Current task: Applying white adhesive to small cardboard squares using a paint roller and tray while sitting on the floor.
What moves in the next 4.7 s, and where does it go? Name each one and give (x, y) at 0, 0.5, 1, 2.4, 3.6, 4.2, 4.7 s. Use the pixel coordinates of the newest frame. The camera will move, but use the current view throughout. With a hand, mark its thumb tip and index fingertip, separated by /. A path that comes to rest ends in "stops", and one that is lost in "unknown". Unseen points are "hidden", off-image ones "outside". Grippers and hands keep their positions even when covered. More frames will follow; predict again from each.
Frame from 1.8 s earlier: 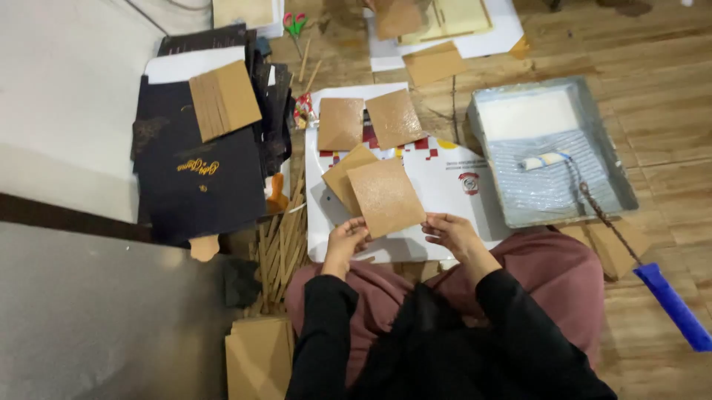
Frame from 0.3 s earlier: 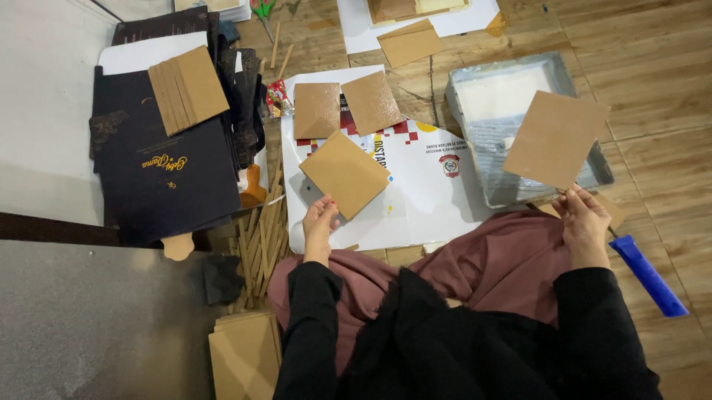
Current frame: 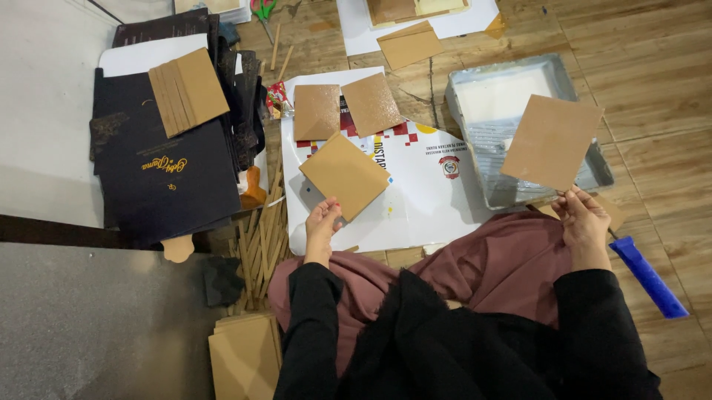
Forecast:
paint roller with blue handle: (591, 211) (591, 211) (591, 211) (591, 211) (584, 202) (570, 168) (550, 173)
brown cardboard square: (551, 141) (555, 138) (546, 142) (457, 160) (422, 165) stops
left hand: (336, 208)/(335, 201) (337, 209)/(335, 200) (339, 210)/(334, 210) (331, 218)/(329, 212) (343, 217)/(344, 225) (346, 222)/(346, 224) (351, 220)/(350, 226)
right hand: (573, 193)/(573, 188) (573, 192)/(572, 186) (569, 194)/(566, 187) (490, 200)/(493, 195) (597, 231)/(624, 219) (588, 205)/(579, 177) (573, 203)/(562, 178)

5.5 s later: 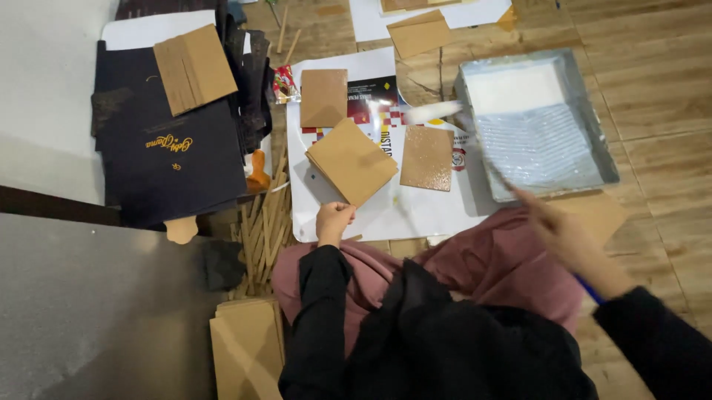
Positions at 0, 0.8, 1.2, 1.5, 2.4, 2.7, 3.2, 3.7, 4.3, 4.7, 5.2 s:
paint roller with blue handle: (506, 183) (397, 178) (429, 214) (407, 188) (377, 171) (403, 200) (371, 169) (389, 192) (408, 210) (438, 236) (430, 207)
left hand: (352, 209)/(351, 215) (347, 214)/(350, 217) (347, 211)/(349, 217) (345, 214)/(349, 218) (346, 211)/(347, 215) (345, 212)/(346, 213) (313, 205)/(307, 200) (297, 198)/(294, 195) (289, 198)/(289, 199) (302, 194)/(302, 194) (340, 205)/(342, 212)
right hand: (533, 224)/(519, 191) (435, 213)/(410, 183) (472, 263)/(448, 229) (443, 227)/(418, 195) (418, 202)/(394, 178) (449, 240)/(420, 210) (408, 201)/(385, 179) (430, 226)/(403, 202) (455, 250)/(427, 219) (489, 287)/(462, 252) (472, 248)/(448, 219)

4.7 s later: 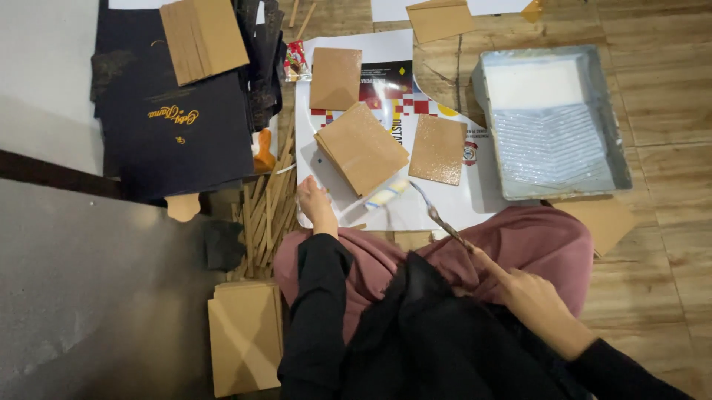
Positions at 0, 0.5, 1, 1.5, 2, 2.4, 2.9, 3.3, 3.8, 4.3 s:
paint roller with blue handle: (453, 232) (447, 202) (477, 220) (414, 164) (563, 136) (603, 202) stops
brown cardboard square: (363, 148) (363, 148) (363, 148) (363, 148) (363, 148) (365, 148) (383, 148) (408, 157) (412, 155) (421, 62)
left hand: (311, 177)/(311, 176) (349, 191)/(351, 198) (353, 194)/(354, 196) (355, 196)/(354, 198) (354, 192)/(355, 195) (352, 190)/(353, 187) (365, 194)/(364, 191) (378, 196)/(377, 193) (378, 194)/(379, 189) (339, 162)/(340, 155)
right hand: (502, 288)/(477, 251) (486, 247)/(465, 215) (520, 277)/(505, 237) (451, 205)/(429, 176) (578, 189)/(583, 150) (616, 241)/(630, 216) (475, 197)/(469, 190) (459, 196)/(454, 190) (454, 192)/(450, 187) (452, 107)/(453, 101)

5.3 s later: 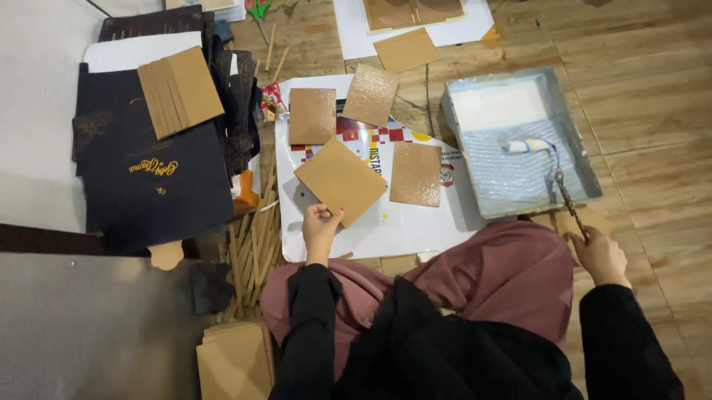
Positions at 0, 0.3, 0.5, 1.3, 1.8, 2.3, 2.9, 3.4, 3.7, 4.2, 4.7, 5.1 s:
paint roller with blue handle: (573, 210) (575, 200) (536, 188) (410, 215) (393, 199) (409, 214) (505, 195) (534, 165) (537, 171) (573, 218) (531, 201) (413, 215)
left hand: (339, 213)/(325, 209) (347, 224)/(325, 211) (350, 223)/(325, 214) (344, 233)/(345, 235) (342, 231)/(343, 230) (342, 232)/(344, 233) (344, 223)/(344, 231) (344, 225)/(343, 232) (345, 225)/(343, 234) (345, 227)/(344, 236) (345, 234)/(346, 236) (343, 234)/(345, 242)
right hand: (570, 236)/(584, 233) (585, 230)/(582, 208) (552, 232)/(551, 198) (451, 253)/(425, 226) (429, 237)/(404, 207) (447, 253)/(423, 222) (540, 245)/(527, 215) (555, 200)/(544, 176) (559, 208)/(548, 182) (609, 254)/(592, 228) (579, 244)/(558, 215) (458, 251)/(432, 224)

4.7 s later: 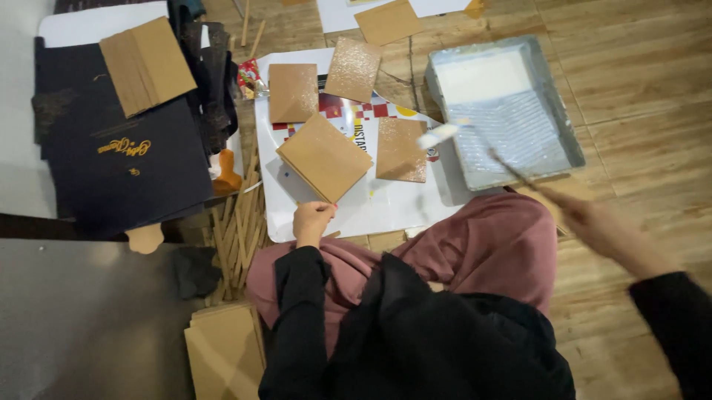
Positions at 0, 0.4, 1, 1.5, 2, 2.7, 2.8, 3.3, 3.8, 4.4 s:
paint roller with blue handle: (517, 174) (400, 191) (372, 180) (382, 188) (395, 200) (416, 190) (402, 179) (383, 163) (475, 199) (543, 179)
left hand: (332, 212)/(333, 215) (330, 213)/(332, 221) (330, 221)/(326, 223) (325, 226)/(319, 226) (319, 222)/(316, 222) (331, 202)/(329, 206) stops
right hand: (564, 216)/(544, 188) (445, 226)/(419, 200) (415, 215)/(386, 188) (428, 222)/(395, 195) (439, 239)/(409, 209) (459, 226)/(432, 198) (446, 215)/(418, 187) (422, 197)/(398, 171) (520, 248)/(496, 210) (576, 202)/(579, 179)

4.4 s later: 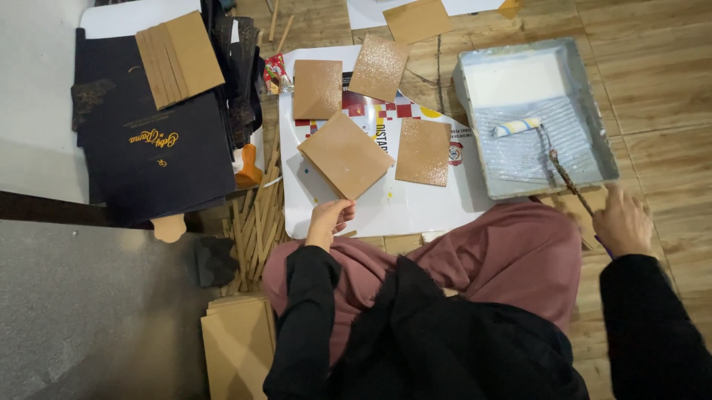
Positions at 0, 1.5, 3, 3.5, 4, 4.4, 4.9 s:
brown cardboard square: (346, 154) (393, 175) (411, 169) (389, 90) outside (313, 12) (313, 12)
left hand: (347, 201)/(351, 205) (372, 222)/(372, 224) (376, 213)/(373, 215) (315, 178)/(317, 164) (300, 165)/(301, 158) (294, 158)/(293, 153) (308, 169)/(299, 164)
right hand: (606, 211)/(611, 187) (432, 208)/(429, 210) (439, 213)/(437, 213) (423, 143)/(419, 145) outside (370, 22)/(363, 27) (586, 149)/(601, 131)

